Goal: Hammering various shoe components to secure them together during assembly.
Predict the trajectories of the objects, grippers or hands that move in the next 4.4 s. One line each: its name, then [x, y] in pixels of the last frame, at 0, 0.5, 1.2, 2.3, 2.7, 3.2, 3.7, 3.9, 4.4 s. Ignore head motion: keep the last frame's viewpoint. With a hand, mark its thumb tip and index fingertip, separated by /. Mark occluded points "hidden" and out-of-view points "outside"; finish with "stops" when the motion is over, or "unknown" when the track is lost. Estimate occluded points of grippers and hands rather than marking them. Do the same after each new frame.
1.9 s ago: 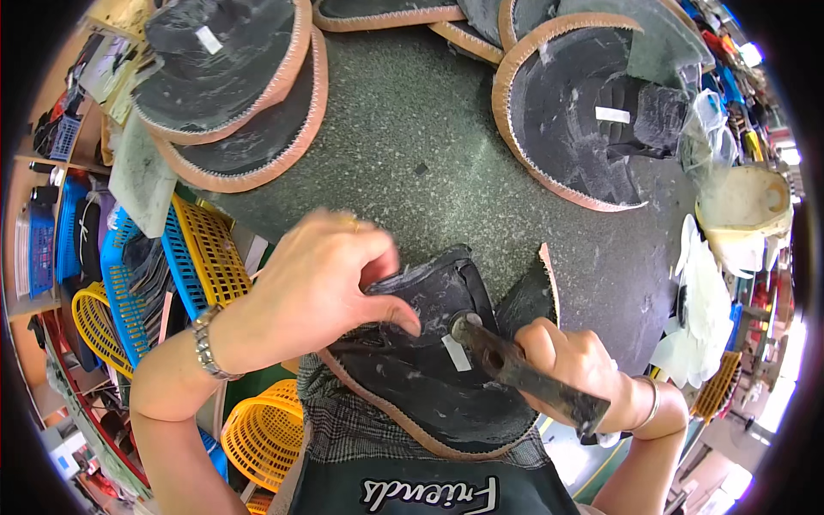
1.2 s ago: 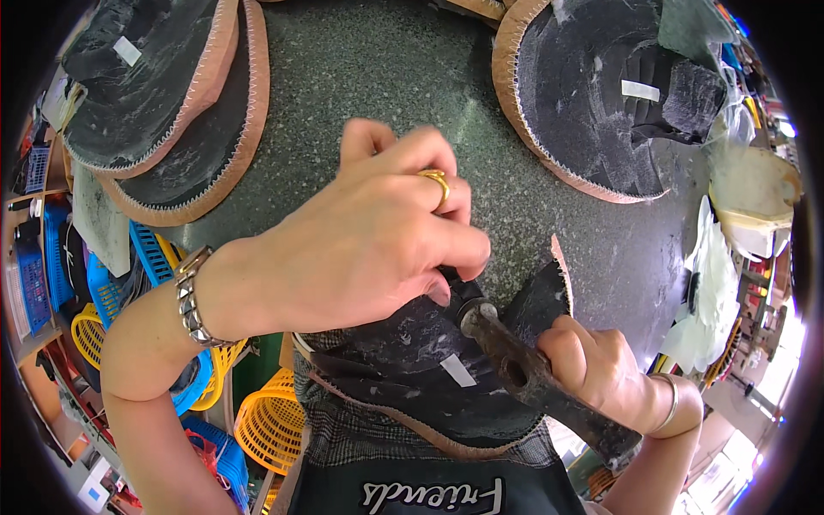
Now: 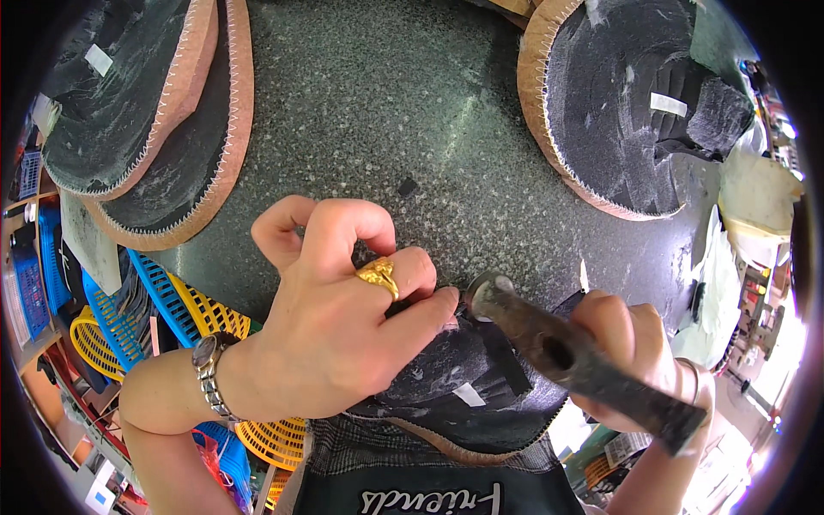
metal hammer: [577, 360] [590, 347] [566, 361] [540, 374] [607, 324] [577, 329] [558, 341] [546, 335] [550, 356]
black shoe upper with tan trim: [451, 380] [458, 376] [458, 377] [460, 388] [461, 376] [460, 367] [455, 369] [448, 366] [437, 369]
left hand: [422, 322]/[444, 303] [429, 320]/[438, 293] [419, 319]/[436, 313] [386, 346]/[414, 326] [419, 332]/[432, 304] [391, 307]/[422, 282] [379, 317]/[405, 302] [372, 317]/[394, 306] [372, 304]/[391, 275]
right hand: [552, 365]/[566, 335] [565, 351]/[562, 316] [531, 339]/[565, 320] [524, 356]/[549, 332] [567, 334]/[577, 304] [547, 339]/[555, 298] [516, 326]/[535, 302] [523, 330]/[531, 299] [517, 347]/[541, 321]

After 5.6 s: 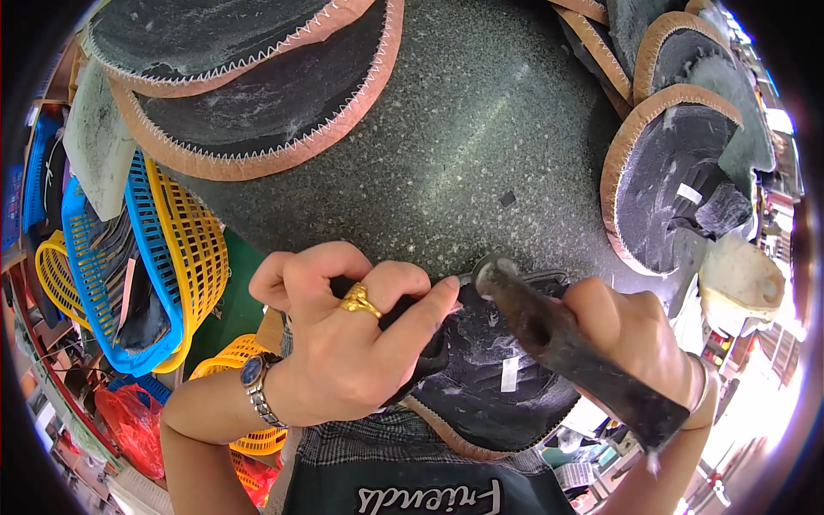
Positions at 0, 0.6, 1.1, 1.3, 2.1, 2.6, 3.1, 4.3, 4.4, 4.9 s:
metal hammer: [569, 350] [575, 331] [591, 331] [581, 333] [702, 368] [751, 174] [765, 193] [594, 387] [606, 384] [582, 369]
black shoe upper with tan trim: [487, 364] [493, 366] [497, 365] [502, 365] [420, 110] outside stops
black shoe upper with tan trim: [672, 180] [672, 180] [672, 180] [672, 180] [672, 180] [666, 124] [780, 238] [477, 390] stops
left hand: [422, 311]/[449, 290] [446, 327]/[449, 289] [434, 323]/[453, 298] [437, 330]/[456, 309] outside [715, 188]/[738, 187] unknown
right hand: [558, 336]/[573, 318] [545, 334]/[554, 300] [551, 326]/[564, 296] [556, 308]/[585, 307] [672, 359]/[685, 352] [740, 169]/[745, 160] [751, 174]/[755, 165] [574, 392]/[590, 377] [586, 377]/[606, 362] [567, 374]/[582, 347]

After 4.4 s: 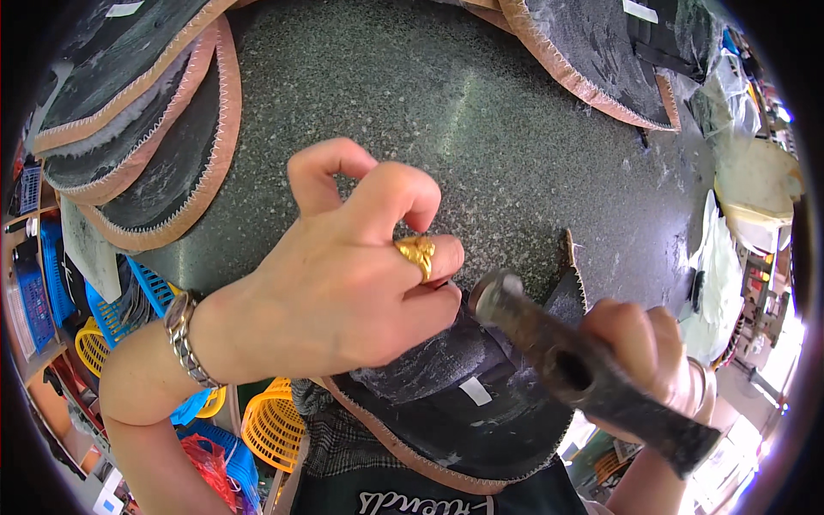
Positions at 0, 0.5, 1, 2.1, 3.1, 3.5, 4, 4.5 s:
metal hammer: [586, 373] [559, 354] [560, 368] [568, 333] [612, 316] [548, 354] [547, 376] [577, 318]
black shoe upper with tan trim: [457, 386] [459, 390] [461, 397] [469, 392] [481, 383] [476, 386] [469, 394] [464, 384]
left hand: [415, 313]/[429, 306] [412, 320]/[428, 293] [404, 324]/[427, 303] [405, 349]/[415, 322] [393, 322]/[421, 304] [399, 327]/[419, 307] [366, 343]/[394, 325] [366, 324]/[392, 309]
right hand: [557, 367]/[580, 344] [541, 362]/[553, 327] [551, 350]/[561, 327] [548, 332]/[551, 309] [576, 342]/[594, 296] [542, 333]/[558, 321] [533, 343]/[550, 331] [540, 325]/[551, 301]

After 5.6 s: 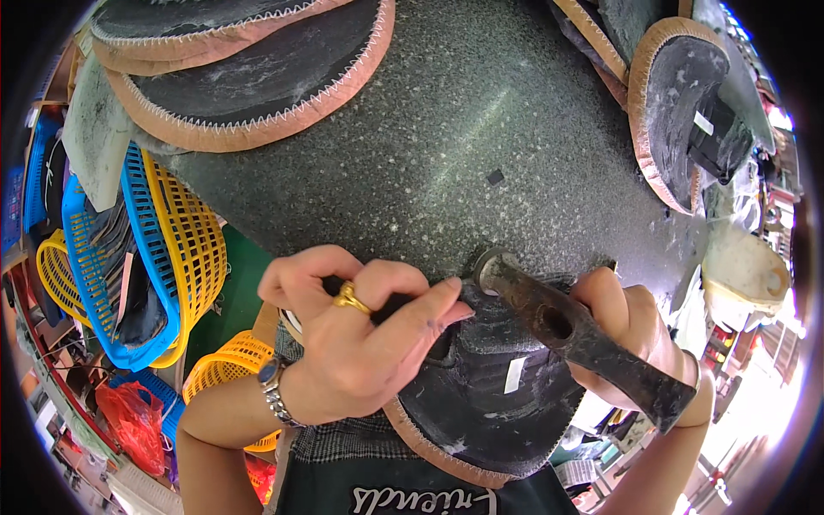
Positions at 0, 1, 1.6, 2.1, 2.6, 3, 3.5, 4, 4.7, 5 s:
metal hammer: [579, 335] [588, 333] [583, 350] [574, 356] [721, 349] [771, 189] [750, 139] [702, 98] [543, 403] [546, 389]
black shoe upper with tan trim: [489, 384] [497, 390] [505, 389] [505, 395] [374, 14] outside stops
black shoe upper with tan trim: [685, 118] [685, 118] [685, 118] [685, 118] [685, 118] [690, 112] hidden hidden [453, 341] [450, 355]
fur-lined shoe upper with tan trim: hidden hidden hidden hidden hidden hidden [694, 56] [679, 77] [735, 150] [735, 150]
left hand: [436, 316]/[452, 289] [454, 329]/[458, 289] [447, 324]/[456, 309] [454, 367]/[469, 350] unknown
right hand: [559, 333]/[564, 314] [559, 336]/[567, 320] [567, 324]/[582, 313] [574, 338]/[591, 323] [696, 342]/[710, 337] [762, 169]/[764, 171] [736, 118]/[741, 114] [698, 105]/[704, 105] [543, 407]/[565, 391] [531, 379]/[551, 368]

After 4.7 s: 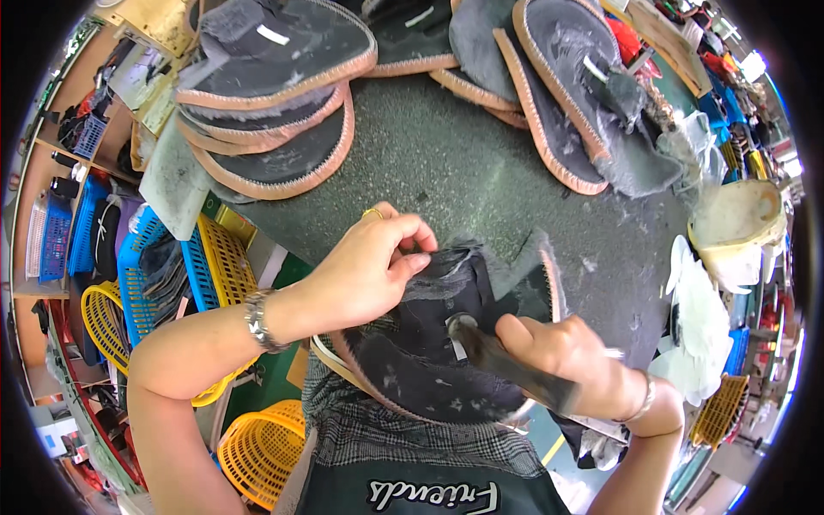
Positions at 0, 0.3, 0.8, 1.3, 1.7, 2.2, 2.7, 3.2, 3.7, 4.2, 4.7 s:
metal hammer: [509, 364] [517, 360] [542, 343] [551, 265] [550, 258] [566, 241] [532, 362] [525, 363] [529, 363] [550, 311] [544, 325]
black shoe upper with tan trim: [438, 341] [438, 355] [447, 345] [460, 354] [460, 356] [459, 358] [447, 363] [435, 360] [431, 351] [435, 350] [444, 351]
left hand: [424, 269]/[426, 251] [420, 301]/[425, 280] [429, 296]/[441, 275] [453, 299]/[475, 287] [439, 319]/[461, 293] [465, 314]/[476, 280] [433, 302]/[412, 276] [468, 286]/[472, 270] [444, 275]/[456, 255] [435, 279]/[448, 251] [440, 282]/[458, 265]
right hand: [512, 371]/[522, 347] [504, 356]/[513, 338] [518, 354]/[525, 327] [511, 296]/[520, 268] [509, 285]/[524, 259] [523, 275]/[531, 251] [528, 356]/[543, 347] [522, 358]/[539, 345] [541, 360]/[539, 333] [529, 314]/[542, 296] [535, 330]/[535, 300]

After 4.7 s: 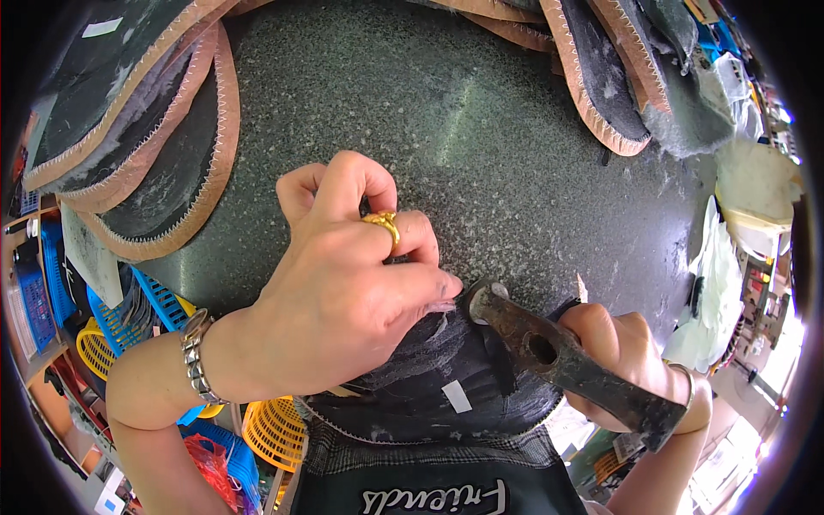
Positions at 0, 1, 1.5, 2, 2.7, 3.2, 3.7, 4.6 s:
metal hammer: [566, 360] [567, 343] [560, 352] [555, 344] [557, 357] [580, 338] [547, 367] [521, 334]
black shoe upper with tan trim: [438, 373] [438, 375] [440, 379] [436, 382] [431, 391] [424, 376] [429, 377] [420, 371]
left hand: [422, 306]/[446, 289] [414, 311]/[434, 302] [400, 322]/[423, 310] [381, 334]/[412, 322] [357, 344]/[391, 332] [391, 311]/[411, 281] [366, 325]/[393, 310] [365, 323]/[368, 300]
right hand: [554, 361]/[558, 328] [544, 342]/[566, 316] [541, 343]/[567, 325] [534, 328]/[557, 308] [517, 342]/[553, 335] [564, 357]/[559, 344] [551, 338]/[559, 339] [495, 342]/[516, 316]

